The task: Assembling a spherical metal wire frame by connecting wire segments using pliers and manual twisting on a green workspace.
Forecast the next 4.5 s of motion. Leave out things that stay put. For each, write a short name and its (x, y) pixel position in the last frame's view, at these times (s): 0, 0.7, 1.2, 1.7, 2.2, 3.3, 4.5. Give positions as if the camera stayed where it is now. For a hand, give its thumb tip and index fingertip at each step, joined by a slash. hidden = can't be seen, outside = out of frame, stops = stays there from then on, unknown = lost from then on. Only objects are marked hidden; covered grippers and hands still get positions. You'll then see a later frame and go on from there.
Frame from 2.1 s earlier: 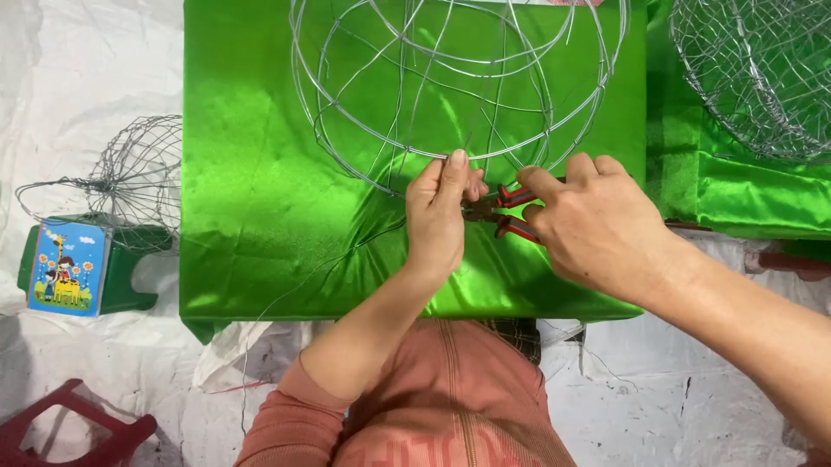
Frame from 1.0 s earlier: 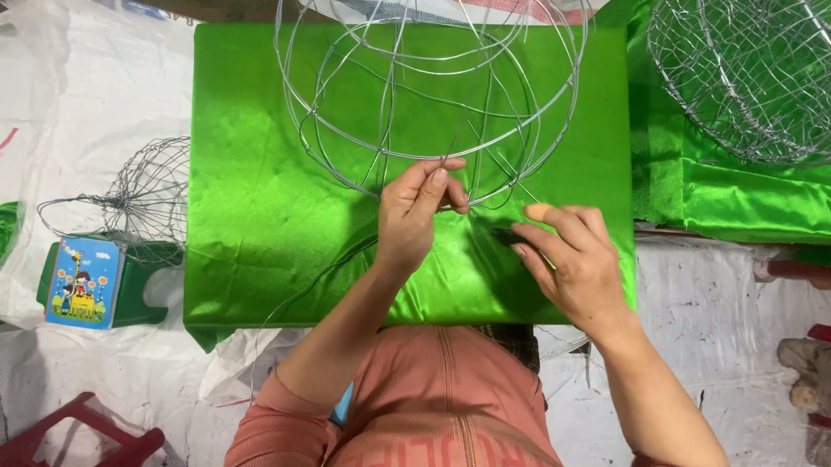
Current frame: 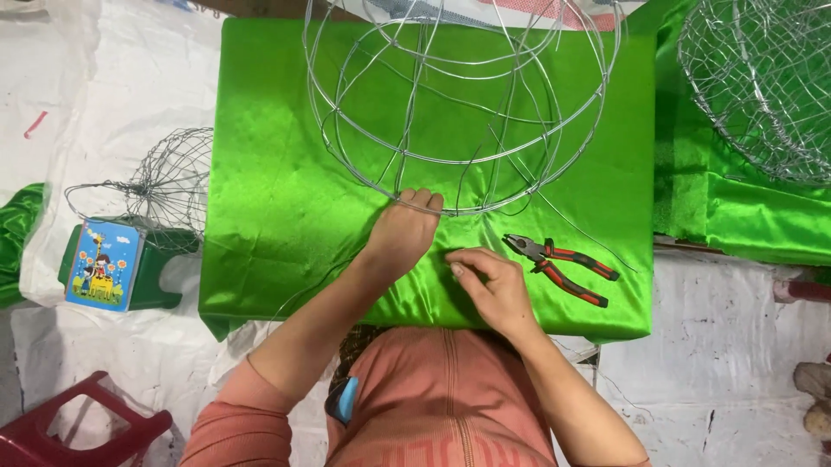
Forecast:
round open wire frame: (457, 84) (462, 43) outside (448, 3) outside outside (430, 25)
thin wire strand: (312, 289) (426, 228) (464, 196) (525, 260) (518, 144) (355, 175) (491, 191)
green satin tablecloth: (431, 175) (431, 175) (431, 175) (431, 175) (431, 175) (422, 192) (429, 181)
left hand: (427, 214)/(432, 209) (459, 168)/(464, 153) (458, 7)/outside outside outside/(228, 7) outside outside
right hand: (455, 265)/(446, 257) (451, 175)/(444, 172) (442, 92)/(427, 89) (478, 127)/(460, 117) (524, 30)/(493, 27) (574, 15)/(596, 3) (462, 149)/(455, 111)

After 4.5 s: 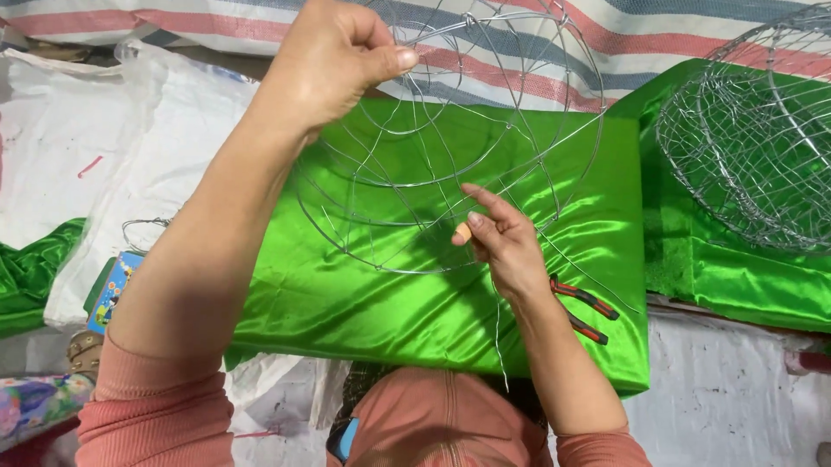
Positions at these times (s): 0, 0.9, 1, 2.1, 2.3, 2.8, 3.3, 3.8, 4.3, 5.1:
round open wire frame: (448, 123) (442, 119) (441, 119) (423, 132) (427, 129) (429, 132) (414, 129) (431, 138) (414, 144) (416, 145)
red and black pliers: (571, 302) (571, 302) (571, 302) (571, 302) (571, 302) (571, 302) (543, 288) (552, 291) (581, 269) (577, 239)
thin wire strand: (487, 253) (483, 254) (484, 254) (455, 219) (461, 220) (478, 223) (463, 274) (464, 287) (517, 286) (477, 283)
left hand: (420, 57)/(391, 68) (430, 217)/(421, 213) (424, 219)/(423, 217) (394, 120)/(400, 99) (384, 108)/(406, 85) (346, 96)/(390, 99) (382, 112)/(391, 85) (449, 175)/(451, 119) (459, 176)/(465, 147) (441, 203)/(454, 180)
right hand: (470, 216)/(465, 184) (470, 199)/(461, 182) (470, 198)/(461, 181) (455, 212)/(442, 196) (459, 214)/(446, 198) (480, 218)/(463, 209) (540, 293)/(555, 287) (560, 311)/(574, 300) (607, 279)/(612, 282) (564, 258)/(571, 264)

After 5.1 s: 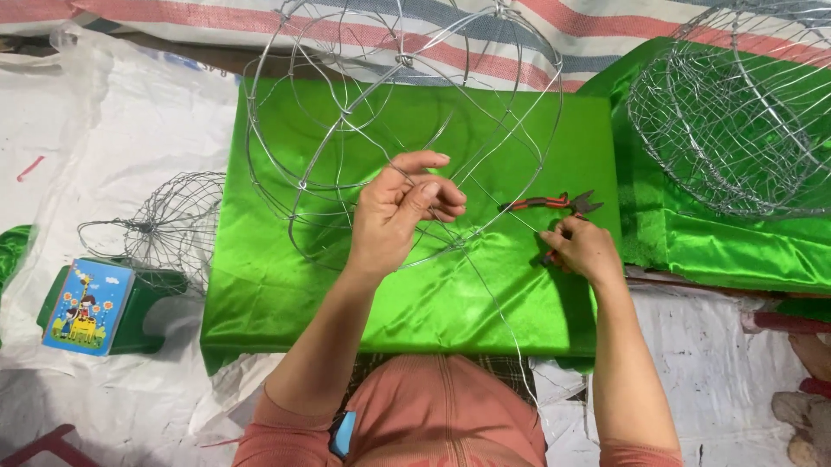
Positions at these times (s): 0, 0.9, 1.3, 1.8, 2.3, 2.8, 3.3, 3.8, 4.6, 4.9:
round open wire frame: (403, 123) (398, 108) (423, 126) (425, 120) (426, 119) (454, 125) (437, 126) (446, 124) (457, 121) (456, 123)
red and black pliers: (561, 215) (718, 328) (758, 424) (477, 280) (472, 263) (487, 268) (528, 274) (514, 244) (504, 242) (506, 242)
thin wire strand: (471, 263) (469, 233) (503, 267) (492, 250) (481, 243) (480, 245) (478, 239) (491, 219) (493, 208) (492, 211)
left hand: (431, 184)/(443, 159) (321, 42)/(309, 2) (412, 143)/(406, 124) (421, 164)/(415, 133) (427, 183)/(418, 154) (436, 200)/(431, 170) (416, 175)/(412, 149) (435, 184)/(429, 158) (446, 188)/(437, 160) (448, 190)/(438, 166)
right hand: (546, 236)/(552, 242) (672, 372)/(691, 331) (827, 419)/(750, 383) (501, 356)/(464, 314) (498, 340)/(494, 318) (515, 327)/(496, 324) (545, 298)/(529, 288) (532, 272)/(521, 259) (511, 273)/(509, 255) (512, 254)/(519, 262)

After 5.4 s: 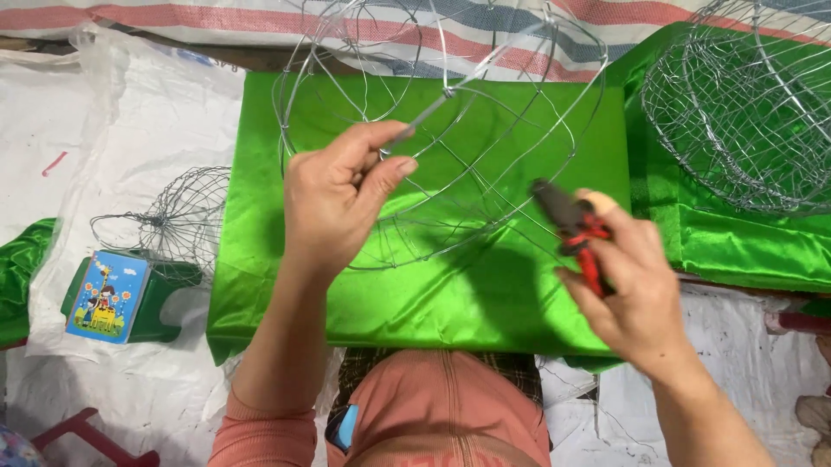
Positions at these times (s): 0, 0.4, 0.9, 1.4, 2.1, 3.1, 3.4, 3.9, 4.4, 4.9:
red and black pliers: (576, 233) (599, 229) (588, 236) stops
thin wire strand: (513, 233) (526, 246) (483, 227) (421, 182) (432, 189) (494, 193) (487, 192) (483, 191) (485, 203) (483, 204)
left hand: (411, 163)/(408, 134) (405, 163)/(381, 115) (413, 167)/(389, 112) (407, 154)/(395, 118) (419, 164)/(413, 133) (488, 183)/(511, 170) (507, 226)/(513, 216) (478, 183)/(483, 179) (481, 191)/(483, 197) (463, 182)/(476, 191)
right hand: (561, 268)/(574, 240) (587, 258)/(604, 251) (492, 221)/(502, 186) (442, 204)/(408, 165) (478, 193)/(422, 171) (492, 194)/(485, 190) (494, 186)/(485, 184) (487, 195)/(474, 188) (490, 211)/(479, 213) (485, 212)/(471, 208)

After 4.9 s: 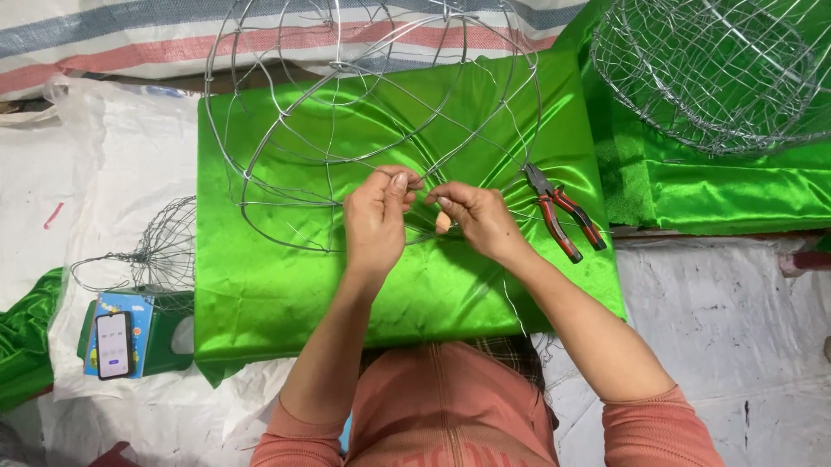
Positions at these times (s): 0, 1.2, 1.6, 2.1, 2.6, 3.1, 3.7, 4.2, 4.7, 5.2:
round open wire frame: (373, 104) (380, 109) (379, 102) (376, 81) (395, 85) (390, 84) (386, 79) (386, 77) (387, 75) (379, 81)
thin wire strand: (431, 192) (433, 224) (430, 214) (440, 201) (429, 208) (432, 211) (437, 210) (436, 206) (446, 198) (446, 200)
left hand: (401, 174)/(417, 180) (378, 161)/(395, 167) (388, 186)/(377, 147) (447, 216)/(428, 174) (428, 188)/(433, 194) (434, 196)/(438, 206) (435, 187)/(437, 207) (431, 183)/(437, 206) (432, 188)/(431, 212) (436, 190)/(436, 212)
right hand: (439, 199)/(425, 198) (475, 252)/(469, 248) (475, 222)/(464, 210) (453, 207)/(439, 198) (448, 225)/(432, 210) (452, 223)/(440, 203) (455, 226)/(448, 225) (457, 231)/(448, 228) (463, 192)/(461, 192) (466, 193)/(456, 192)

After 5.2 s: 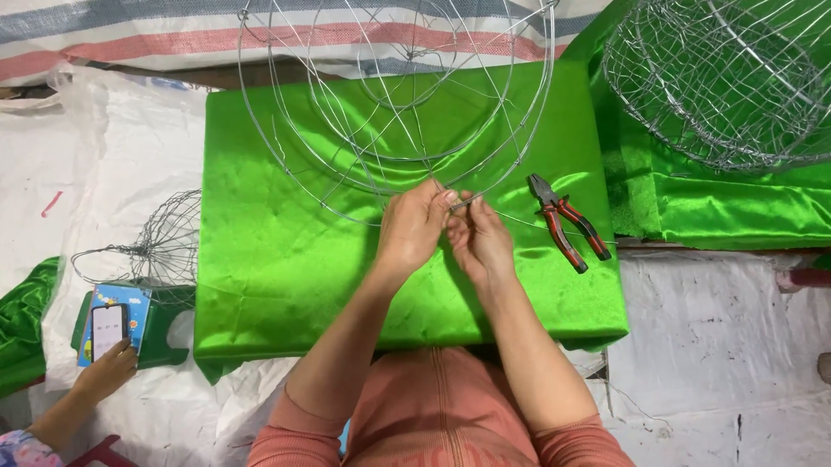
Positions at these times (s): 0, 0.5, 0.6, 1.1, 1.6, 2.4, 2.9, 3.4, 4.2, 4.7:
round open wire frame: (396, 83) (399, 86) (396, 86) (397, 88) (402, 89) (392, 91) (407, 86) (403, 83) (427, 79) (417, 80)
thin wire strand: (457, 205) (466, 184) (458, 188) (452, 170) (444, 164) (443, 165) (421, 199) (442, 243) (464, 254) (451, 227)
left hand: (449, 194)/(448, 217) (456, 207)/(455, 225) (452, 209)/(450, 228) (454, 204)/(466, 201) (460, 206)/(471, 209) (409, 167)/(423, 147) (401, 157)/(423, 165) (397, 141)/(417, 154) (450, 203)/(456, 187) (439, 196)/(445, 182)
right hand: (476, 198)/(466, 197) (468, 149)/(455, 155) (453, 154)/(442, 164) (478, 181)/(471, 176) (437, 138)/(440, 134) (428, 146)/(431, 150) (387, 213)/(389, 209) (400, 314)/(410, 307) (456, 287)/(477, 261) (467, 251)/(453, 236)

